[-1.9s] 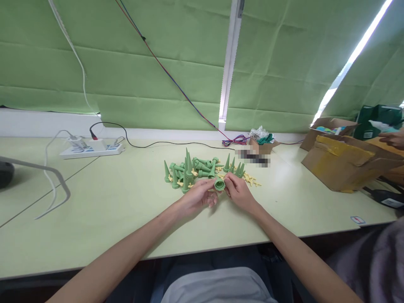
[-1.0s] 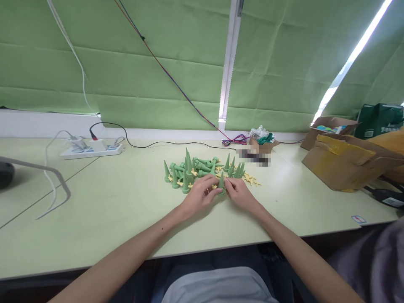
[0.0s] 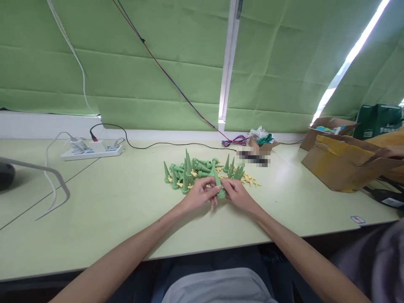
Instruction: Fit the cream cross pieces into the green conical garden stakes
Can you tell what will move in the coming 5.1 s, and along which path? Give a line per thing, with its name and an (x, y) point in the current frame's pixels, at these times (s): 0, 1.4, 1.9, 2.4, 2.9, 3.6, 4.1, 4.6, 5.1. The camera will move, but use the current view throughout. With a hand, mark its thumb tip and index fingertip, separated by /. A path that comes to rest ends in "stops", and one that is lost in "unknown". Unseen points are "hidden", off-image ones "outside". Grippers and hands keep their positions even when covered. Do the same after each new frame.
left hand: (224, 188)/(216, 191) (219, 183)/(217, 194) stops
right hand: (222, 180)/(228, 192) (218, 188)/(228, 195) (217, 191)/(227, 197) (216, 193)/(226, 197) (215, 194)/(227, 199) (213, 195)/(227, 199) (213, 195)/(226, 200) (215, 192)/(227, 199) (216, 192)/(227, 199)

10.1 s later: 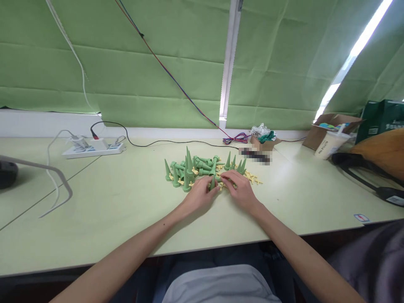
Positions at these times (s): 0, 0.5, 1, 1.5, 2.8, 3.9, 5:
left hand: (219, 186)/(215, 190) (216, 178)/(215, 182) stops
right hand: (225, 179)/(219, 179) (226, 177)/(221, 176) (226, 177)/(221, 178) (224, 180)/(217, 180) (221, 182)/(218, 182) (221, 181)/(225, 189) (221, 182)/(219, 183)

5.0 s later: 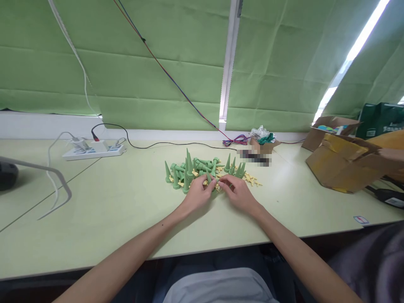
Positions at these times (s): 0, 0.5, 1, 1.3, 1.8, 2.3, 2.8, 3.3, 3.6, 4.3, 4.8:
left hand: (217, 179)/(216, 184) (219, 178)/(216, 184) (219, 182)/(217, 186) (219, 182)/(218, 186) (219, 181)/(216, 186) (217, 179)/(215, 187) (223, 186)/(220, 186) (221, 188)/(223, 186) (219, 184)/(219, 185) stops
right hand: (221, 183)/(219, 185) (221, 184)/(218, 186) (221, 182)/(226, 192) (221, 181)/(225, 192) (220, 185)/(220, 190) (222, 181)/(224, 191) (222, 182)/(228, 193) (222, 180)/(224, 191) (221, 182)/(220, 186) stops

